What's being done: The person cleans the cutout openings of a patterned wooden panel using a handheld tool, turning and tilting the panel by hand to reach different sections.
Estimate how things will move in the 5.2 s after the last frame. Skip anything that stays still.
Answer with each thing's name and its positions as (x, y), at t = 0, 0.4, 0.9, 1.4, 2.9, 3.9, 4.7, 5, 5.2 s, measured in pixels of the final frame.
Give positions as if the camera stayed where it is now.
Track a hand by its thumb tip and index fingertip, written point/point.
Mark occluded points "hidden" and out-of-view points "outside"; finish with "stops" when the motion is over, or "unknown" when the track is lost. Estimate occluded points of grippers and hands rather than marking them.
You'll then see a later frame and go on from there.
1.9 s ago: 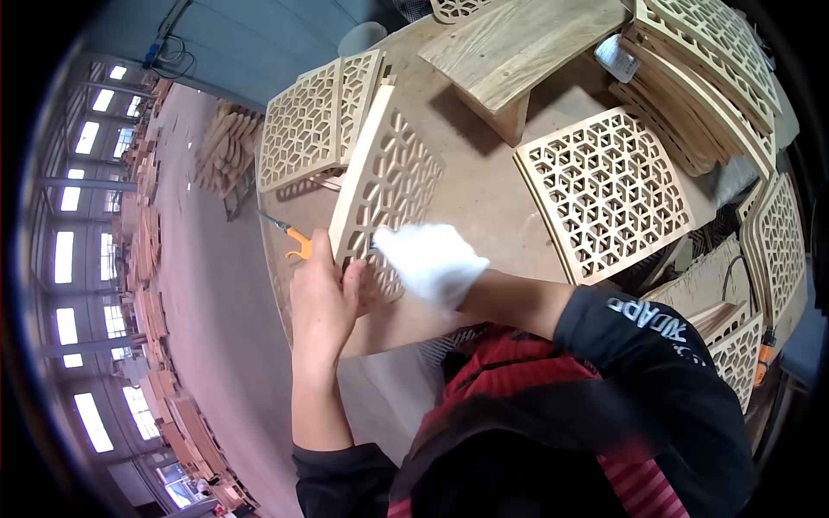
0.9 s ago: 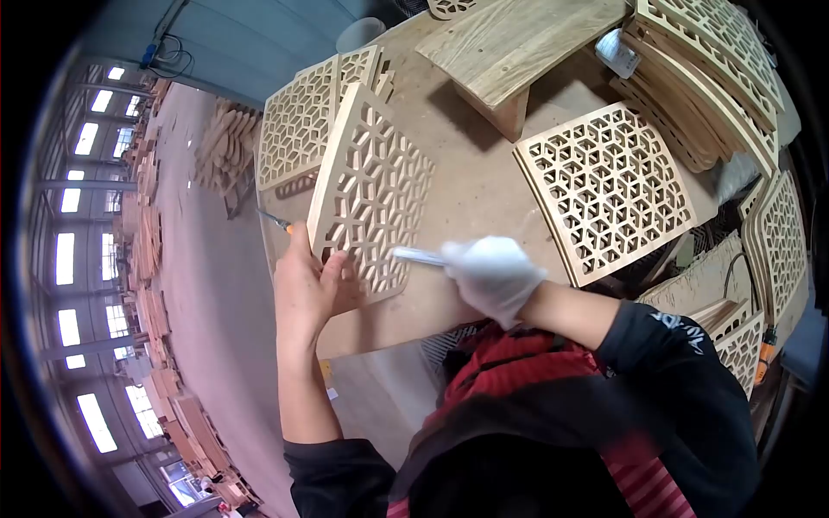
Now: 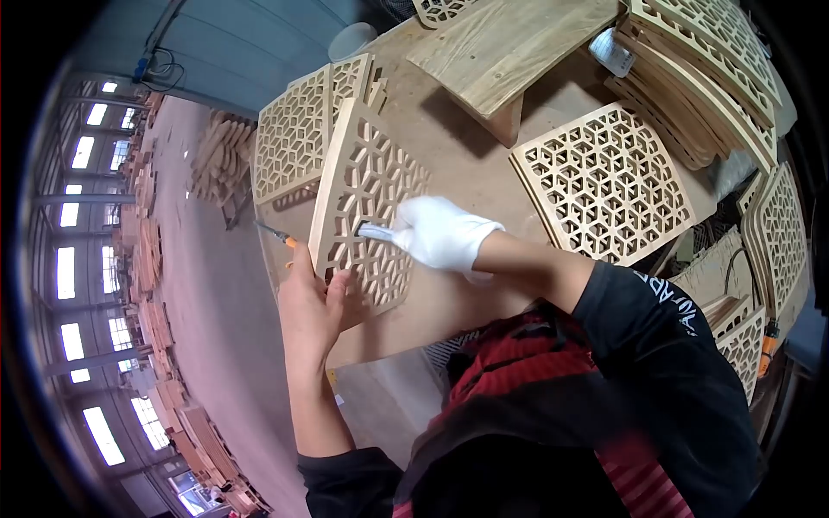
wooden lattice panel: (369, 211) (362, 210) (365, 206) (370, 199) (343, 222) (364, 212) (369, 205) (372, 202) (375, 201)
slim sanding stick: (387, 236) (380, 235) (376, 228) (364, 226) (379, 252) (440, 231) (406, 227) (393, 225) (392, 225)
left hand: (334, 274)/(321, 252) (327, 271)/(313, 250) (335, 270)/(319, 249) (339, 271)/(326, 246) (312, 258)/(304, 234) (323, 257)/(314, 235) (344, 259)/(323, 248) (343, 258)/(322, 244) (350, 264)/(329, 246)
right hand: (388, 235)/(407, 240) (377, 235)/(395, 239) (370, 233)/(385, 229) (375, 230)/(378, 226) (379, 251)/(393, 274) (450, 231)/(459, 243) (425, 252)/(396, 226) (413, 243)/(402, 232) (418, 243)/(413, 238)

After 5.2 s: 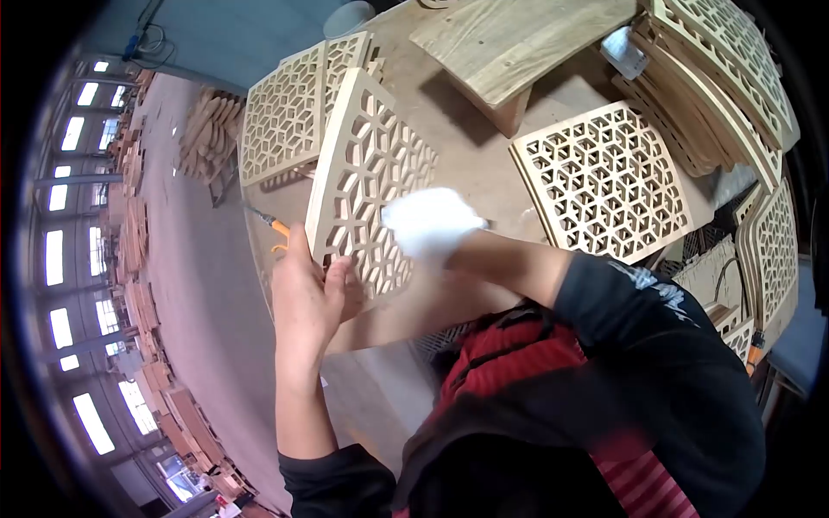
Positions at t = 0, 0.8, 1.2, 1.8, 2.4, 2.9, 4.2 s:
wooden lattice panel: (370, 192) (370, 197) (370, 191) (376, 190) (377, 186) (365, 196) (351, 232)
slim sanding stick: (386, 215) (462, 227) (451, 208) (399, 197) (398, 197) (477, 233) (423, 231)
left hand: (342, 259)/(319, 240) (318, 250)/(308, 223) (333, 197)/(308, 177) (341, 199)/(315, 187) (345, 197)/(316, 185) (324, 193)/(301, 172) (319, 226)/(293, 206)
right hand: (412, 236)/(407, 230) (478, 242)/(467, 233) (467, 216)/(458, 209) (423, 214)/(404, 203) (423, 210)/(415, 207) (488, 240)/(503, 248) (432, 236)/(450, 241)

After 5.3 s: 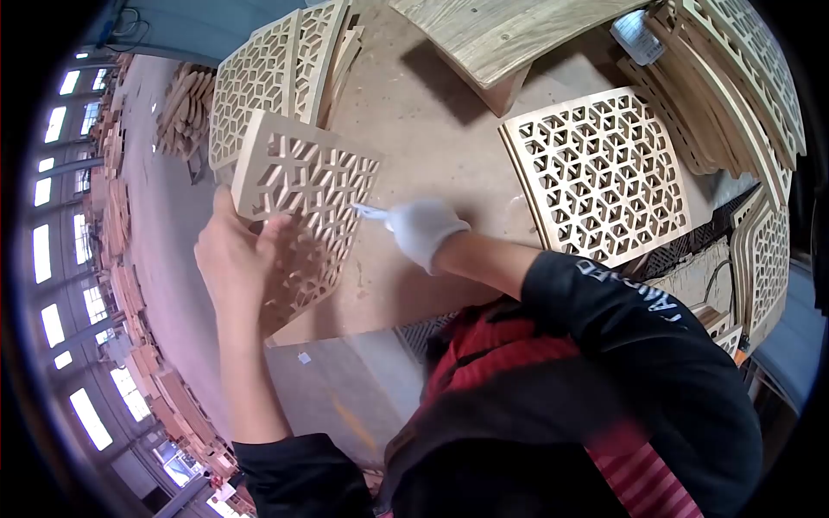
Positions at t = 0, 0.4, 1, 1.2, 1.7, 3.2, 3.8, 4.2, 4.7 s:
wooden lattice panel: (311, 214) (299, 213) (292, 206) (289, 204) (286, 207) (281, 191) (282, 193) (276, 209) (277, 218)
slim sanding stick: (380, 214) (374, 203) (350, 197) (352, 198) (358, 199) hidden (415, 201) (454, 213) (476, 192)
left hand: (281, 215)/(247, 205) (264, 208)/(240, 191) (256, 204)/(233, 187) (256, 201)/(233, 182) (253, 202)/(231, 184) (248, 196)/(225, 172) (244, 185)/(223, 171) (232, 198)/(215, 189) (204, 288)/(207, 287)
right hand: (393, 221)/(398, 224) (390, 217)/(395, 220) (363, 209)/(362, 209) (354, 202)/(353, 203) (379, 212)/(375, 213) (368, 169)/(364, 170) (431, 210)/(438, 213) (459, 219)/(469, 238) (484, 197)/(478, 219)

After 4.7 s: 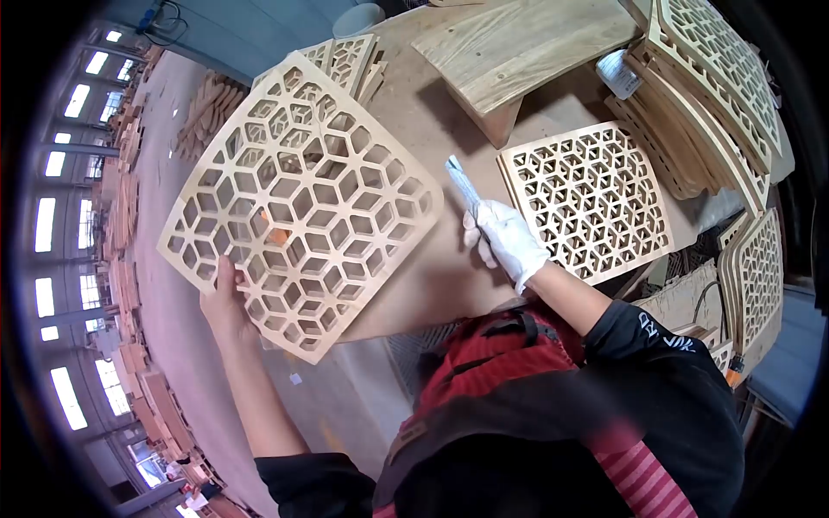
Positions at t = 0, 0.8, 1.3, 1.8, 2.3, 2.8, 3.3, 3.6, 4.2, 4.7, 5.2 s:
wooden lattice panel: (301, 210) (295, 223) (323, 222) (313, 233) (332, 197) (343, 177) (365, 154) (368, 148) (376, 139) (371, 146) (359, 170)
slim sanding stick: (471, 201) (454, 212) (436, 221) (431, 229) (421, 223) (416, 218) (421, 208) (424, 209) (415, 205) (442, 235) (459, 219)
left hand: (225, 257)/(227, 260) (254, 304)/(240, 297) (299, 293)/(281, 293) (294, 292)/(268, 285) (304, 225)/(267, 206) (304, 189)/(280, 176) (334, 157)/(314, 140) (340, 147)/(319, 130) (351, 136)/(332, 122) (340, 148)/(319, 130) (332, 201)/(300, 187)
right hand: (478, 205)/(472, 225) (456, 196)/(446, 221) (443, 227)/(454, 231) (446, 236)/(453, 241) (431, 228)/(442, 236) (426, 223)/(421, 225) (432, 218)/(425, 220) (442, 214)/(428, 210) (424, 211)/(417, 215) (455, 238)/(462, 246) (473, 235)/(476, 241)

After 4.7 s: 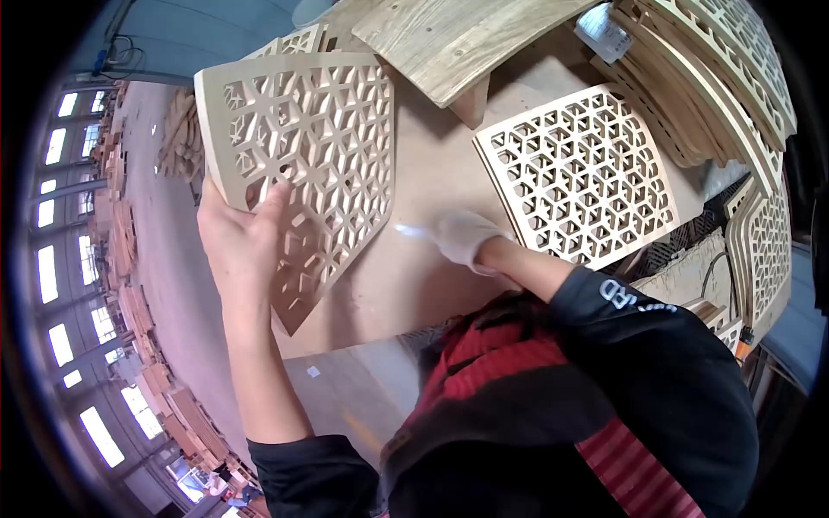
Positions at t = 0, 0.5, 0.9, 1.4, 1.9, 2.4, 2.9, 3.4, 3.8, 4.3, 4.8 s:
wooden lattice panel: (311, 172) (304, 202) (293, 233) (285, 225) (290, 221) (285, 222) (302, 220) (289, 230) (284, 263) (315, 279) (313, 268)
slim sanding stick: (422, 233) (434, 222) (382, 214) (355, 198) (358, 193) (359, 195) (369, 198) (377, 207) (400, 218) (398, 263) (393, 257)
left hand: (276, 186)/(251, 168) (281, 246)/(247, 235) (277, 281)/(250, 283) (272, 270)/(248, 268) (284, 274)/(257, 262) (286, 278)/(260, 268) (303, 287)/(271, 273) (292, 284)/(263, 280) (263, 307)/(245, 300) (267, 264)/(258, 251) (269, 255)/(259, 235)
right hand: (437, 235)/(446, 241) (452, 239)/(456, 243) (416, 227)/(386, 206) (359, 201)/(369, 202) (359, 201)/(375, 203) (352, 202)/(371, 207) (365, 204)/(383, 205) (402, 216)/(363, 198) (418, 226)/(420, 209) (418, 267)/(418, 260) (412, 256)/(417, 265)

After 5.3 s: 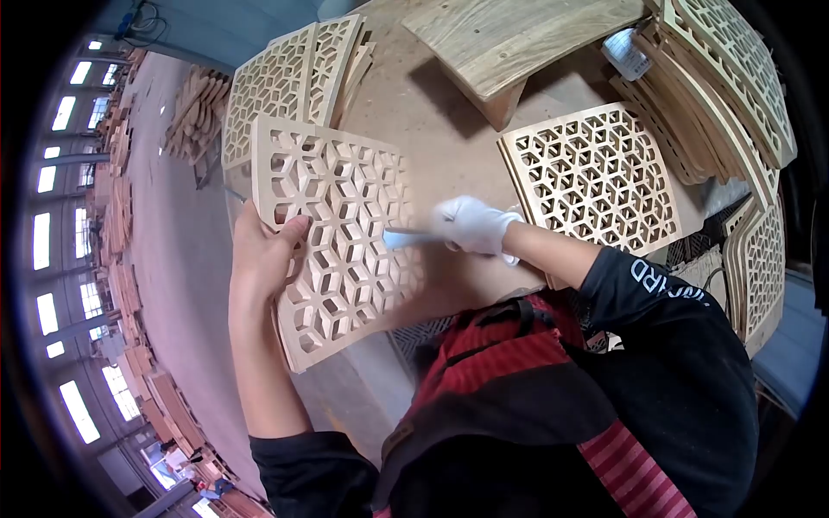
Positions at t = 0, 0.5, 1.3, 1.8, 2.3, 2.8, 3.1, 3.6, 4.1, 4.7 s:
wooden lattice panel: (341, 237) (343, 235) (349, 235) (350, 240) (354, 231) (352, 226) (350, 226) (356, 218) (356, 215) (364, 209)
slim sanding stick: (420, 237) (420, 239) (400, 240) (420, 237) (465, 249) (430, 232) (429, 231) (396, 225) (410, 234) (489, 233)
left hand: (301, 218)/(290, 197) (304, 215)/(294, 198) (313, 213)/(299, 199) (315, 216)/(300, 203) (310, 206)/(300, 191) (311, 207)/(299, 190) (308, 205)/(296, 189) (321, 199)/(306, 178) (319, 196)/(307, 178) (325, 194)/(315, 169)
right hand: (438, 233)/(443, 241) (434, 246)/(435, 251) (406, 246)/(415, 245) (429, 240)/(429, 241) (481, 251)/(488, 252) (455, 231)/(456, 236) (459, 226)/(458, 232) (405, 233)/(398, 233) (423, 234)/(410, 236) (489, 227)/(494, 232)

